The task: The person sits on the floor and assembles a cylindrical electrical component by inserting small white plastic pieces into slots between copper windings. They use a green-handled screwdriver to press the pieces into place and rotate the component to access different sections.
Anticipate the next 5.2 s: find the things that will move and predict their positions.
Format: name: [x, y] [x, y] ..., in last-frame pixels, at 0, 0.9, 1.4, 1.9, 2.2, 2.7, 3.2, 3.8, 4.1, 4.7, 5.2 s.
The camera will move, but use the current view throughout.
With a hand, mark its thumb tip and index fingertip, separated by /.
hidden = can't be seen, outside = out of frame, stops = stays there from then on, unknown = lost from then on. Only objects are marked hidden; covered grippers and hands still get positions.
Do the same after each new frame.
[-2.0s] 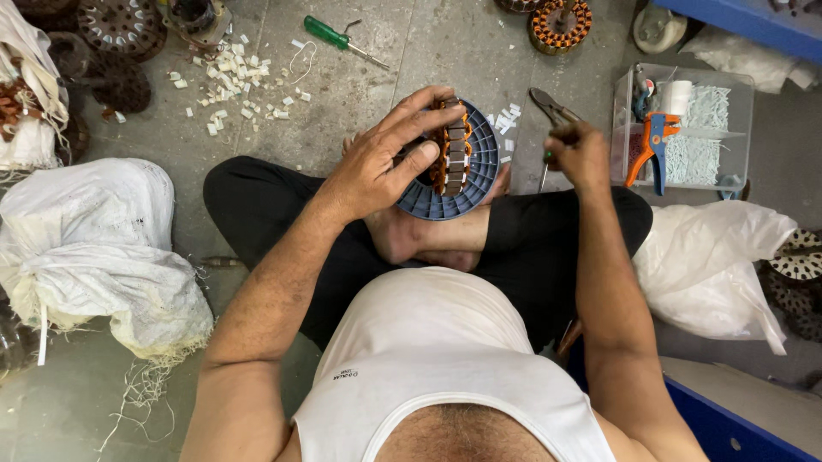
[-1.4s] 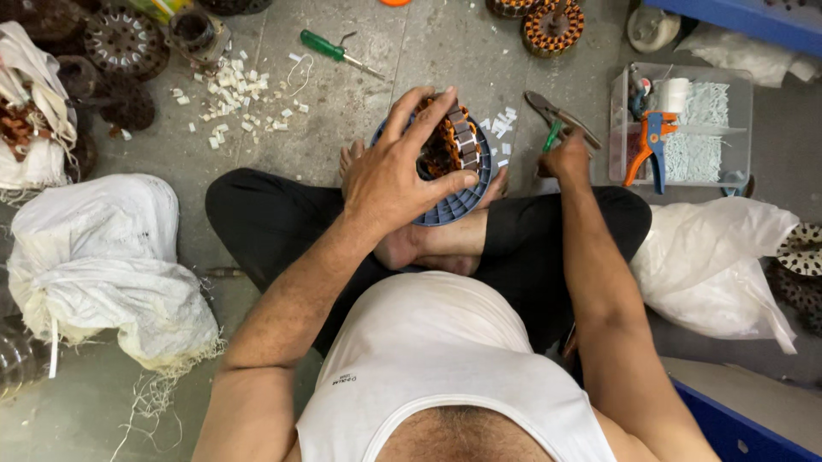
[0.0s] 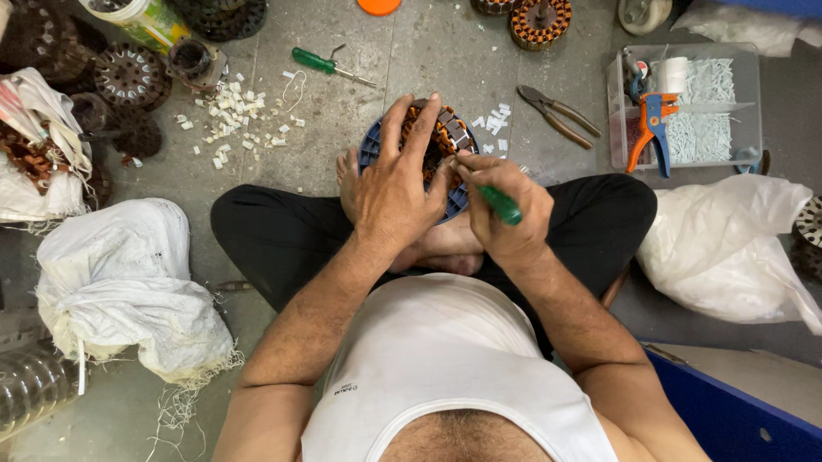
copper-wound motor stator: [437, 139] [436, 139] [439, 140] [441, 140] [442, 138] [436, 153] [427, 152] [426, 156] [418, 159] [421, 170] [424, 169]
green-handled screwdriver: [489, 195] [529, 172] [532, 171] [526, 173] [508, 174] [541, 174] [522, 185] [516, 197] [524, 201] stops
left hand: [451, 171]/[433, 99] [453, 164]/[434, 102] [453, 162]/[436, 101] [453, 163]/[434, 103] [453, 162]/[435, 100] [443, 180]/[423, 112] [448, 197]/[423, 117] [448, 208]/[418, 119] [437, 188]/[400, 111] [436, 194]/[412, 127] [443, 221]/[416, 132]
right hand: [462, 173]/[483, 173] [489, 165]/[529, 156] [488, 163]/[527, 156] [483, 163]/[523, 158] [472, 158]/[506, 156] [499, 170]/[535, 158] [484, 181]/[516, 167] [477, 191]/[512, 177] [486, 192]/[518, 181] stops

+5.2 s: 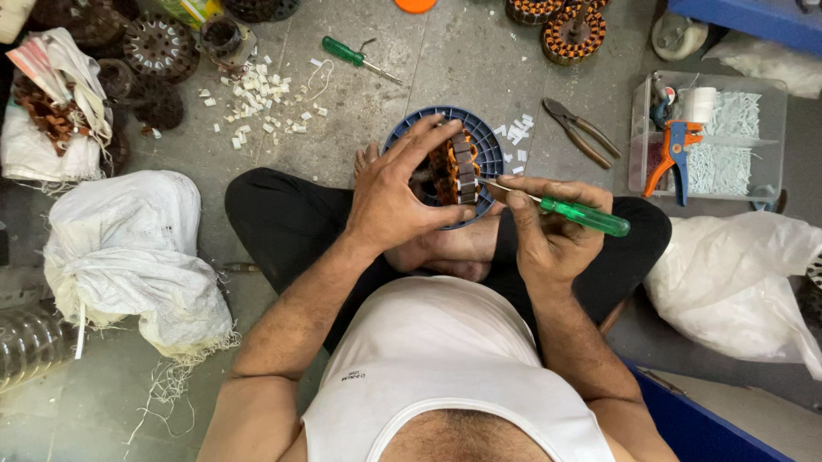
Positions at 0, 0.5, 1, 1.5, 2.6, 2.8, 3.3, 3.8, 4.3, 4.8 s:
green-handled screwdriver: [556, 205] [526, 207] [506, 187] [504, 185] [551, 148] [567, 158] [541, 180] [536, 173] [548, 184] [552, 163]
left hand: [469, 218]/[454, 127] [467, 217]/[454, 116] [465, 200]/[458, 121] [468, 198]/[459, 120] [458, 186]/[459, 122] [455, 181]/[459, 123] [453, 174]/[458, 122] stops
right hand: [517, 196]/[553, 187] [490, 198]/[524, 186] [473, 178]/[504, 156] [472, 181]/[499, 161] [513, 154]/[540, 137] [530, 163]/[561, 145] [500, 175]/[540, 161] [495, 165]/[517, 159] [503, 171]/[540, 167] [498, 164]/[539, 155]

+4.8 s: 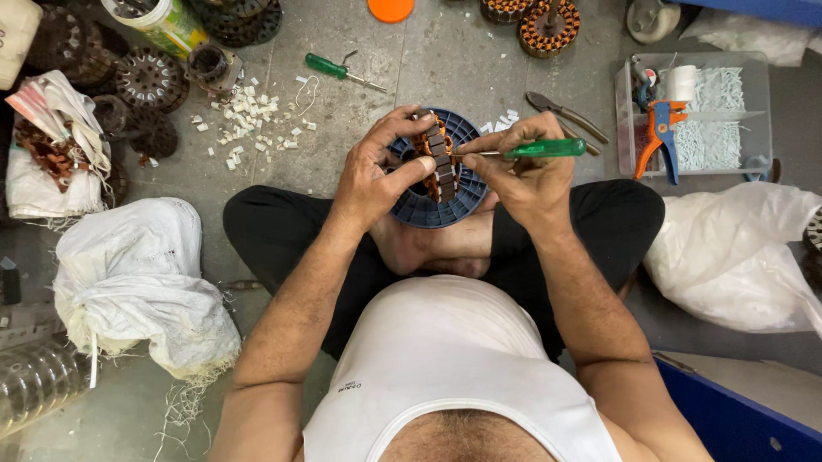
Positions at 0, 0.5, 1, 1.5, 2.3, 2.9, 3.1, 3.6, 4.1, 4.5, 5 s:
copper-wound motor stator: [437, 158] [439, 157] [428, 159] [418, 165] [436, 158] [442, 157] [440, 157] [441, 160] [440, 157] [436, 159] [442, 157]
green-handled screwdriver: [524, 151] [531, 152] [475, 134] [408, 139] [517, 125] [512, 142] [518, 117] [521, 111] [560, 91] [538, 172] [551, 130]
left hand: [426, 168]/[428, 126] [444, 186]/[432, 123] [456, 202]/[432, 125] [455, 196]/[429, 117] [453, 199]/[428, 165] [456, 196]/[422, 172] [453, 196]/[416, 173] [456, 197]/[419, 178] [462, 214]/[428, 113] [457, 217]/[439, 120] [452, 228]/[435, 118]
right hand: [472, 158]/[511, 145] [485, 154]/[518, 139] [443, 148]/[466, 116] [418, 153]/[419, 123] [476, 141]/[504, 110] [472, 144]/[494, 126] [480, 134]/[506, 106] [483, 132]/[513, 99] [545, 128]/[559, 104] [544, 146]/[547, 130] [524, 156]/[535, 142]

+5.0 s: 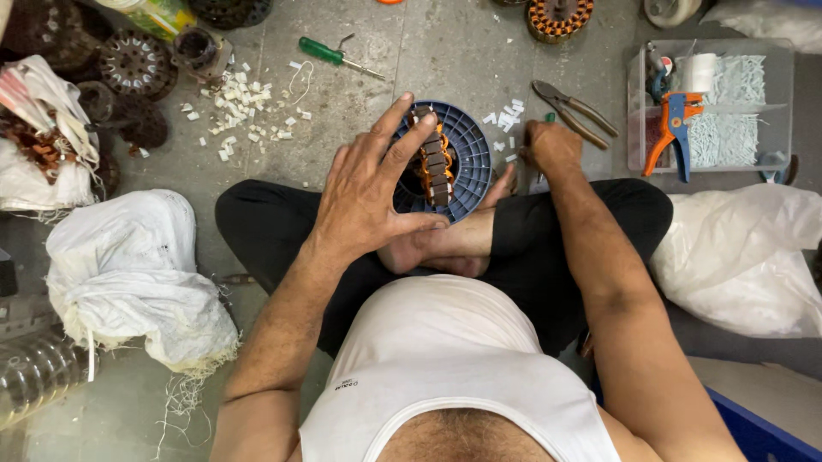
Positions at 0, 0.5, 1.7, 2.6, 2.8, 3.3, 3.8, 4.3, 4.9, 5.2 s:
green-handled screwdriver: [547, 126] [534, 143] stops
small white plastic insert: hidden [469, 254] hidden [453, 172] [452, 172] [449, 174] [447, 178] [448, 171] hidden hidden
left hand: [443, 232]/[424, 121] [450, 265]/[455, 247] [448, 270]/[436, 268] [429, 184]/[431, 130] [428, 183]/[432, 130] [427, 185]/[433, 134] [430, 186]/[434, 135] [423, 188]/[427, 135] stops
right hand: [520, 151]/[531, 138] [488, 249]/[494, 246] [458, 266]/[463, 256] [462, 182]/[465, 169] [460, 183]/[463, 174] [462, 184]/[458, 169] [449, 183]/[449, 167] [457, 175]/[457, 160] [448, 175]/[456, 164] [449, 170]/[460, 161]

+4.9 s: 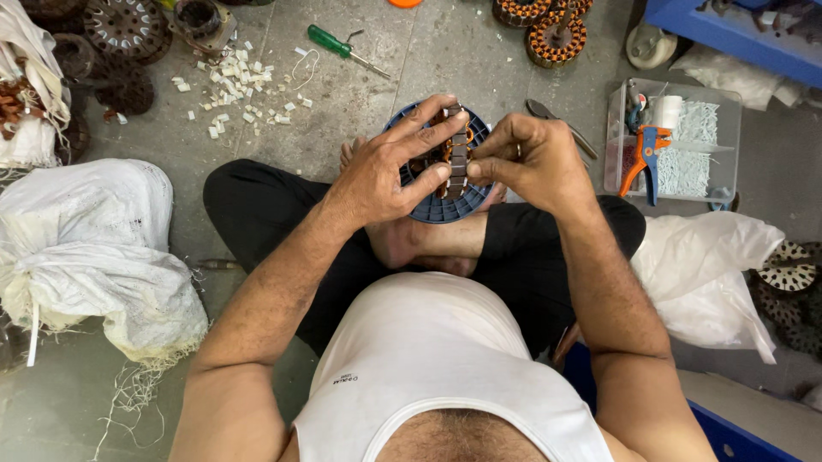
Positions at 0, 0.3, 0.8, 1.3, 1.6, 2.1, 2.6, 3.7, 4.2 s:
green-handled screwdriver: [546, 149] [546, 149] [546, 149] [544, 137] [580, 129] hidden hidden [603, 170] [735, 165]
left hand: [444, 176]/[463, 120] [442, 173]/[457, 122] [454, 177]/[454, 104] [462, 208]/[451, 109] [463, 209]/[453, 111] [463, 210]/[461, 112] [467, 203]/[461, 113] [458, 187]/[465, 115] [446, 174]/[465, 118]
right hand: [471, 167]/[481, 157] [470, 163]/[482, 155] [535, 179]/[551, 165] [531, 172]/[551, 146] [546, 151]/[573, 132] [503, 179]/[544, 163] [478, 183]/[511, 175] [497, 170]/[526, 148] [505, 179]/[551, 167]

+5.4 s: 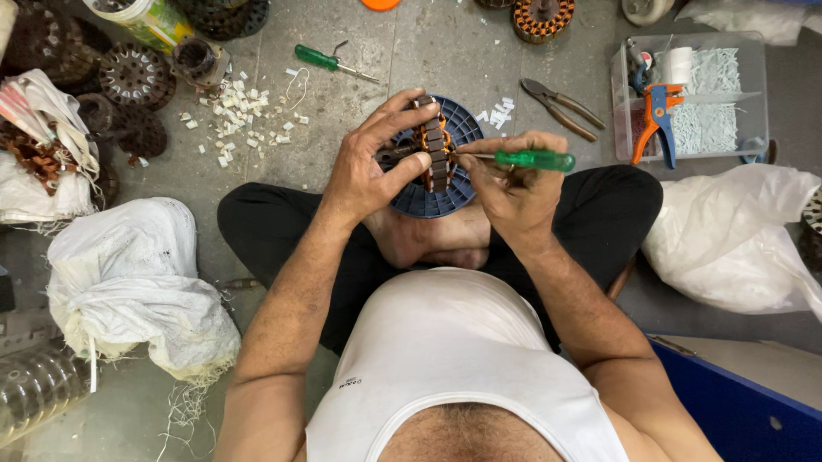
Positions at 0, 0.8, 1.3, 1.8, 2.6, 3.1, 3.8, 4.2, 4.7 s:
copper-wound motor stator: [433, 145] [432, 148] [429, 146] [413, 153] [429, 152] stops
green-handled screwdriver: [514, 158] [522, 171] [506, 157] [423, 156] [506, 140] [511, 150] [505, 116] [541, 120] [537, 134]
left hand: [423, 166]/[432, 114] [421, 168]/[431, 117] [444, 195]/[430, 112] [449, 195]/[433, 114] [444, 201]/[420, 165] [447, 200]/[422, 165] [441, 203]/[430, 168] [442, 201]/[430, 167] [427, 207]/[423, 164]
right hand: [473, 159]/[514, 145] [472, 165]/[511, 159] [462, 155]/[491, 139] [419, 161]/[414, 135] [465, 149]/[490, 123] [464, 148]/[483, 134] [468, 136]/[495, 107] [496, 132]/[525, 105] [536, 162]/[546, 136]

